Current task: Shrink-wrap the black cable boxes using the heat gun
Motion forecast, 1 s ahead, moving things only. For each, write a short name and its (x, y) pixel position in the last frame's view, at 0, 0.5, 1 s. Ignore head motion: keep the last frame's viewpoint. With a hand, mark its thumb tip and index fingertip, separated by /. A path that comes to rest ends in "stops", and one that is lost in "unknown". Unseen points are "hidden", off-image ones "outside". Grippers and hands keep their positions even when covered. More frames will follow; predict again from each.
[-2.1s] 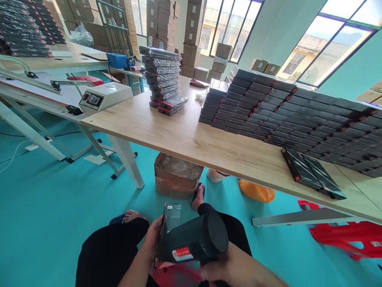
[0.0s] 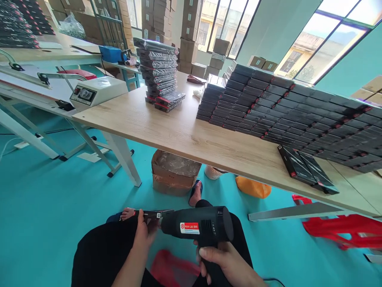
black heat gun: (201, 225) (221, 229) (221, 233)
black cable box: (153, 214) (160, 217) (160, 222)
left hand: (146, 209)/(151, 210) (150, 218)/(152, 206) (151, 219)/(153, 212)
right hand: (199, 243)/(196, 244) (221, 250)/(213, 250) (222, 255)/(217, 259)

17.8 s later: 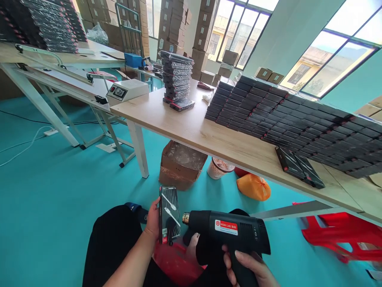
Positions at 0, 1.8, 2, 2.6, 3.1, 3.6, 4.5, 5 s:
black heat gun: hidden (224, 235) (216, 233) (206, 217) (214, 194) (224, 190) (226, 224) (212, 219)
black cable box: (169, 214) (168, 207) (169, 208) (173, 216) (174, 216) (175, 216) (166, 206) (156, 202)
left hand: (163, 198)/(172, 198) (160, 198)/(170, 192) (164, 199)/(172, 196) (170, 202)/(175, 202) (173, 203)/(175, 203) (172, 202)/(173, 202) (158, 194)/(169, 194) (154, 196)/(159, 195)

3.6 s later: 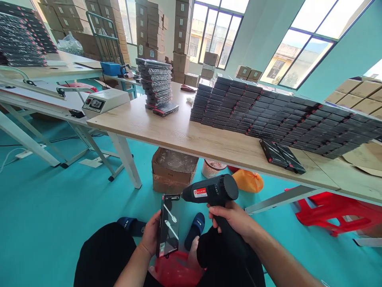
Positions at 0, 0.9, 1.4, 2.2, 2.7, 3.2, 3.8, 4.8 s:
black heat gun: (213, 191) (218, 225) (203, 223) (216, 215) (222, 227) (217, 231) (212, 198) (230, 220)
black cable box: (169, 225) (160, 216) (149, 213) (158, 213) (156, 215) (161, 218) (169, 231) (162, 224)
left hand: (164, 211)/(166, 211) (149, 205)/(162, 203) (145, 208)/(151, 206) (147, 210)/(150, 208) (152, 218)/(151, 212) (156, 219)/(154, 216) (165, 224)/(163, 222) (159, 209)/(169, 205)
right hand: (206, 206)/(207, 208) (217, 248)/(213, 252) (203, 243)/(202, 254) (212, 232)/(207, 234) (223, 245)/(217, 247) (215, 253)/(210, 264) (209, 216)/(206, 218) (231, 235)/(222, 237)

